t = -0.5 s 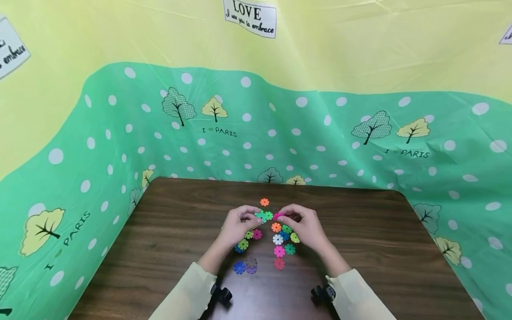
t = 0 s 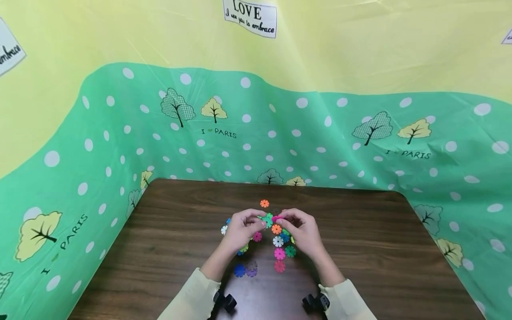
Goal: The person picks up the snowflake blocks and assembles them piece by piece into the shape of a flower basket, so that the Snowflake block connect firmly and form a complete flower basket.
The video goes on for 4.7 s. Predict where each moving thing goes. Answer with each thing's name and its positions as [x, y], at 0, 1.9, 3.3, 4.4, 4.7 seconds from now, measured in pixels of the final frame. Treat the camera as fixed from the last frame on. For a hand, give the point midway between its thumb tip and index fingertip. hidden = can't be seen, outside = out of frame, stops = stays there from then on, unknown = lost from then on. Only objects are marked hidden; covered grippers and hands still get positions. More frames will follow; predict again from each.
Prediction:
pink snowflake block: [276, 219] [272, 224] [266, 233] [270, 232] [270, 232]
white snowflake block: [278, 241] [278, 241] hidden [276, 224] [275, 224]

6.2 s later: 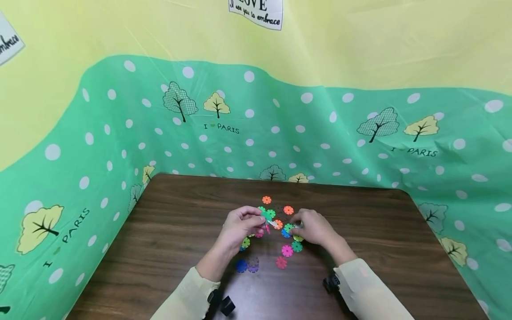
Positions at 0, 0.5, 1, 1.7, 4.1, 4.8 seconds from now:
green snowflake block: [289, 228] [284, 215] [277, 219] [275, 223] [269, 225] hidden
orange snowflake block: [288, 210] hidden hidden hidden hidden [276, 218]
right hand: [302, 229] [297, 216] [291, 223] [286, 228] unknown

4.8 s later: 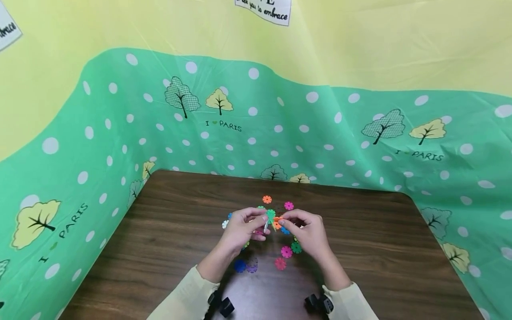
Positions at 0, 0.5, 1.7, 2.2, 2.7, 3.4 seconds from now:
orange snowflake block: [278, 219] [276, 220] [265, 227] [267, 227] stops
blue snowflake block: [286, 230] hidden [286, 227] [287, 228] [289, 226] [277, 216]

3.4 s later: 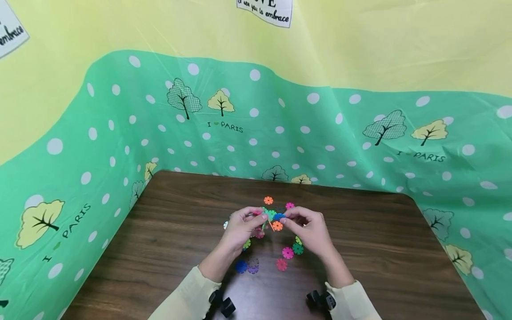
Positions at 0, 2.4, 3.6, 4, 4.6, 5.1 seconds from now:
blue snowflake block: [278, 217] [267, 221] [269, 225] [271, 223] [272, 219] [273, 220]
magenta snowflake block: [290, 205] [290, 207] hidden hidden [283, 210] [280, 215]
right hand: [295, 220] [302, 207] unknown

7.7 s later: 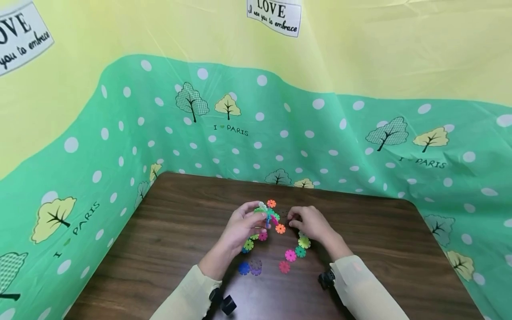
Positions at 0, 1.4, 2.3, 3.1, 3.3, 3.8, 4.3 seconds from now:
black snowflake block: [293, 222] [281, 213] [283, 215] [282, 217] [278, 216] stops
right hand: [301, 221] [295, 217] [297, 218] [294, 220] [295, 219] [291, 228] [295, 219]

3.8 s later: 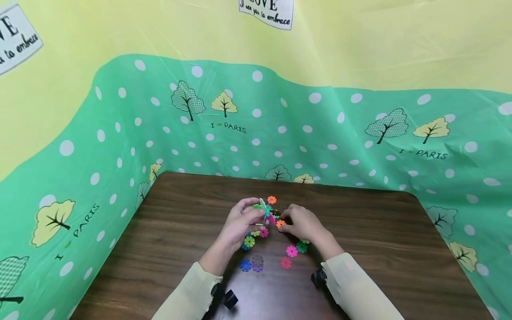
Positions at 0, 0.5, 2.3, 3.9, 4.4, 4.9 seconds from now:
magenta snowflake block: [272, 219] [272, 221] [269, 225] [255, 217] [253, 220] hidden
orange snowflake block: [281, 224] [283, 216] [278, 213] [266, 211] [266, 211] [266, 216]
right hand: [291, 225] [295, 215] [291, 217] unknown

